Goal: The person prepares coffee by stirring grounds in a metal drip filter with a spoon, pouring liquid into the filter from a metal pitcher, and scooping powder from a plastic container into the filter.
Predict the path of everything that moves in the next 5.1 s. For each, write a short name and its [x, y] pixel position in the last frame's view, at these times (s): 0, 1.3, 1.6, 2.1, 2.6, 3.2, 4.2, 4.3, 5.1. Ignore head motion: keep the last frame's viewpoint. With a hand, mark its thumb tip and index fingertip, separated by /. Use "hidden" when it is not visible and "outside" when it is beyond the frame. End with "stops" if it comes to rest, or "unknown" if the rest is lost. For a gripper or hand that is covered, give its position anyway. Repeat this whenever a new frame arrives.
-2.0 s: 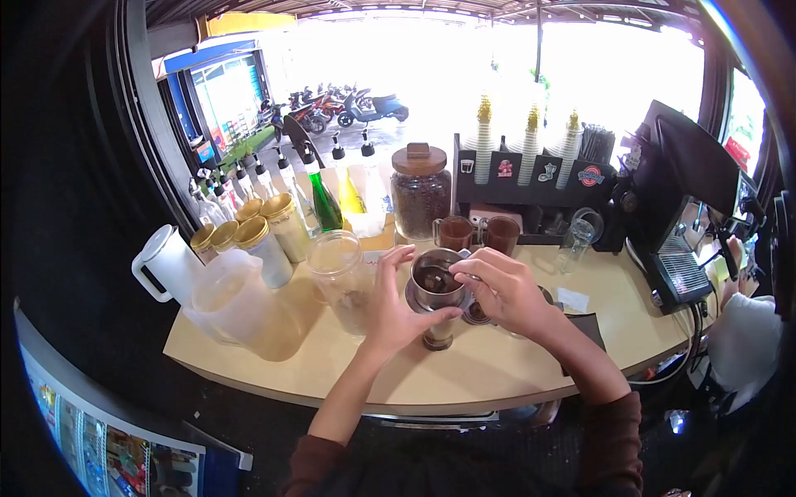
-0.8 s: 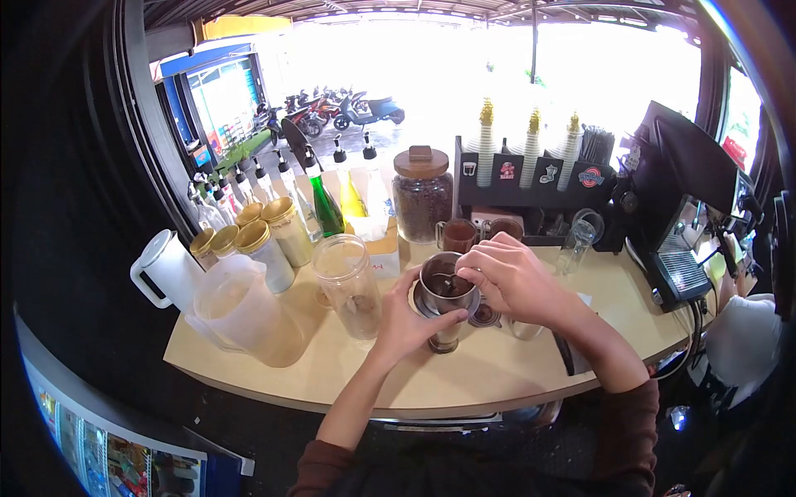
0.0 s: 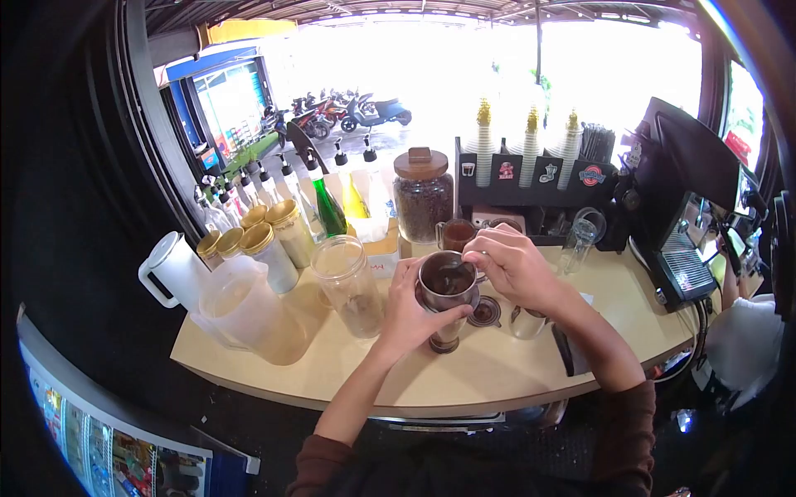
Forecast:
metal drip coffee filter: [446, 283] [445, 279] [445, 279] [445, 276] [444, 267] hidden [444, 268] stops
metal spoon: [464, 263] [462, 256] [464, 259] [463, 266] [464, 267] [476, 274] [475, 267] [475, 269] [479, 254]
right hand: [467, 264]/[467, 259] [463, 255]/[462, 253] [469, 258]/[467, 256] [471, 269]/[469, 264] [472, 276]/[467, 269] [486, 269]/[477, 269] [486, 260]/[479, 264] [483, 261]/[476, 272] [500, 244]/[490, 248]

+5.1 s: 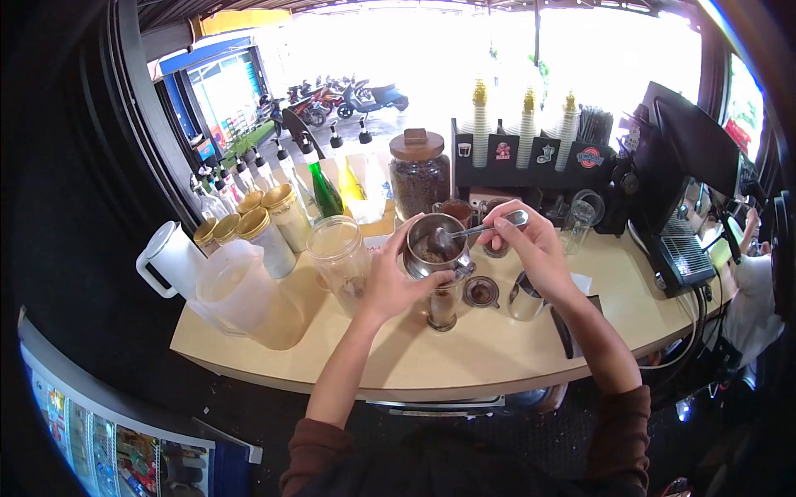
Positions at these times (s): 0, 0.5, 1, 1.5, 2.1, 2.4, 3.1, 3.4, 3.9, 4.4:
metal spoon: [475, 230] [469, 237] [454, 234] [418, 213] [403, 227] [392, 230] [388, 230] [388, 230] [385, 225] [364, 225]
small metal pitcher: [526, 297] [526, 297] [526, 297] [531, 293] [534, 280] [513, 229] [474, 206] [472, 206] [475, 207] [461, 203]
left hand: [454, 277]/[423, 217] [458, 285]/[423, 220] [461, 265]/[451, 222] [422, 224]/[420, 217] [384, 219]/[380, 217] [370, 224]/[369, 222] [367, 228]/[366, 223] [367, 227]/[366, 222] [363, 223]/[361, 218] [336, 224]/[335, 222]
right hand: [496, 219]/[486, 224] [485, 225]/[477, 229] [457, 236]/[457, 227] [557, 286]/[554, 281] [563, 266]/[564, 276] [545, 214]/[553, 221] [483, 183]/[507, 185] [479, 183]/[503, 186] [479, 187]/[502, 184] [463, 179]/[486, 180]

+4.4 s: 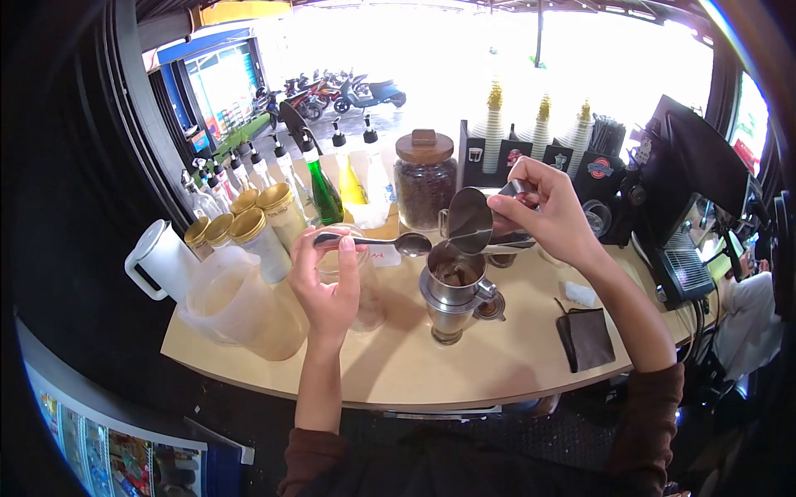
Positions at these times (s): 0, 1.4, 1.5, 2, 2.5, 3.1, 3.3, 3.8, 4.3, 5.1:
metal spoon: [377, 241] [407, 251] [413, 253] [408, 255] [416, 262] [463, 274] [479, 274] [480, 274] [485, 270] [484, 267]
small metal pitcher: [486, 221] [513, 230] [509, 228] [543, 279] [532, 307] [529, 321] stops
left hand: [346, 239]/[344, 237] [383, 249]/[381, 240] [391, 251]/[387, 242] [389, 259]/[385, 252] [396, 269]/[395, 263] [474, 298]/[473, 274] [468, 297]/[434, 240] [470, 307]/[442, 254] [469, 306]/[443, 255] [476, 295]/[439, 240]
right hand: [492, 196]/[515, 198] [524, 211]/[549, 212] [521, 210]/[546, 210] [567, 261]/[576, 268] [558, 301]/[561, 308] [486, 289]/[479, 266] [491, 278]/[490, 268] [484, 278]/[488, 269] [492, 264]/[493, 261] [490, 276]/[488, 263]

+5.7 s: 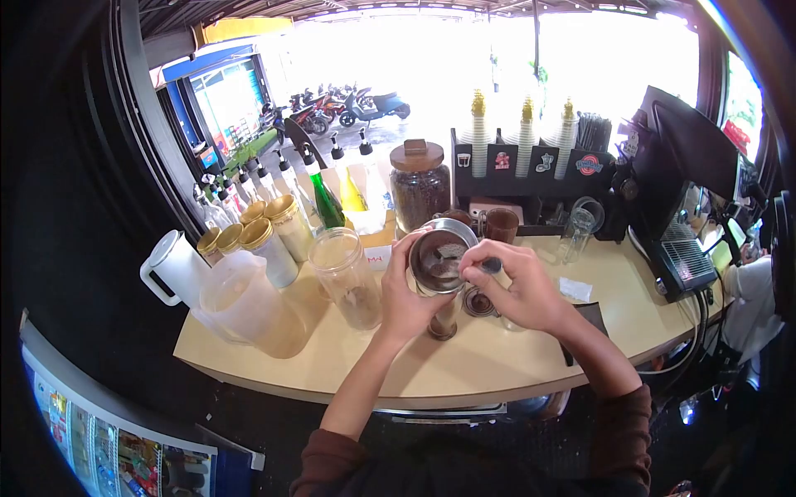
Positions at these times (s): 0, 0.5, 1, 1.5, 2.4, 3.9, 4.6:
metal spoon: [473, 263] [470, 267] [468, 252] [493, 257] [495, 318] [486, 328] [486, 328]
small metal pitcher: [514, 317] [514, 317] [514, 317] [514, 317] [514, 317] [528, 298] [498, 234]
left hand: [460, 288]/[422, 231] [447, 286]/[420, 231] [444, 291]/[433, 232] [442, 284]/[425, 229] [451, 276]/[419, 230] [433, 282]/[421, 225] [436, 286]/[431, 224]
right hand: [470, 271]/[469, 262] [484, 265]/[474, 263] [470, 254]/[464, 256] [488, 262]/[480, 265] [506, 344]/[496, 331] [553, 288]/[556, 294] [517, 217]/[533, 215]

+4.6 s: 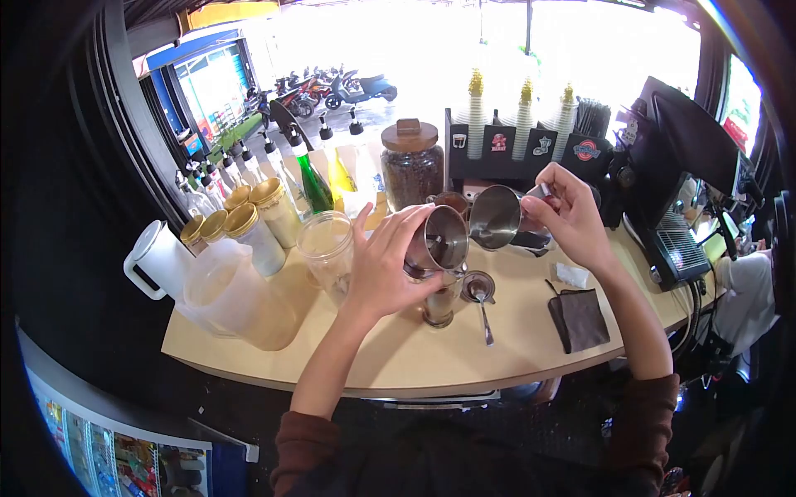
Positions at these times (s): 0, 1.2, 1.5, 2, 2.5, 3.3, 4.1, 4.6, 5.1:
small metal pitcher: [505, 219] [487, 196] [477, 195] [479, 192] [524, 246] [527, 279] stops
clear plastic powder container: [332, 257] [332, 257] [332, 257] [332, 257] [332, 257] [332, 257] [332, 257] [332, 257] [346, 272]
left hand: [436, 274]/[432, 207] [447, 279]/[420, 204] [454, 279]/[421, 204] [449, 279]/[414, 205] [439, 269]/[402, 198] [444, 268]/[404, 193] [451, 275]/[411, 209] [334, 289]/[286, 258] [360, 312]/[324, 275]
right hand: [524, 201]/[541, 199] [493, 174]/[513, 169] [478, 173]/[499, 161] [483, 170]/[499, 162] [544, 233]/[554, 235] [551, 271]/[554, 277] [553, 272]/[554, 278] [555, 250]/[560, 241] [324, 251]/[326, 248]

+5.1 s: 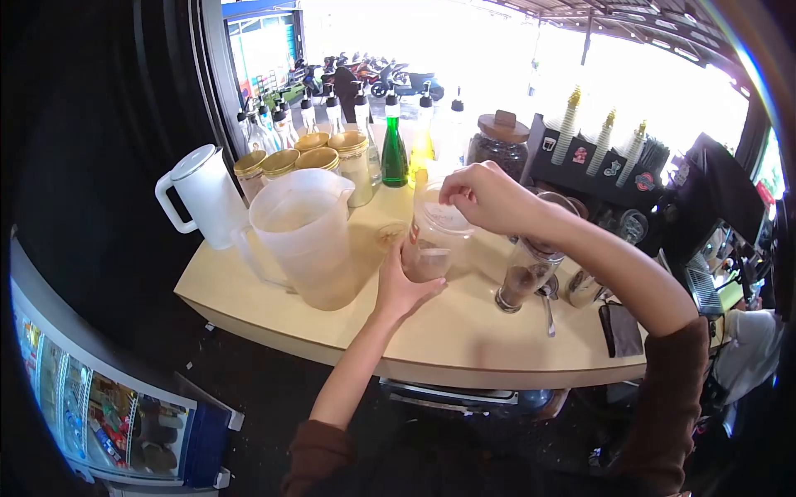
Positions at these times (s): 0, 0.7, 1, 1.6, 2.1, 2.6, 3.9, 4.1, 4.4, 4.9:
clear plastic powder container: [437, 237] [452, 241] [452, 242] [453, 242] [448, 242] [446, 241] [427, 236] stops
white plastic spoon: hidden hidden hidden hidden [462, 230] [462, 231] [588, 199] [595, 207] [594, 201] [587, 198]
right hand: [454, 202]/[451, 201] [454, 259]/[446, 252] [453, 260]/[439, 256] [459, 256]/[450, 247] [481, 240]/[473, 240] [486, 241]/[476, 239] [612, 210]/[597, 195] [618, 217]/[603, 203] [615, 218]/[605, 199] [607, 216]/[599, 196]

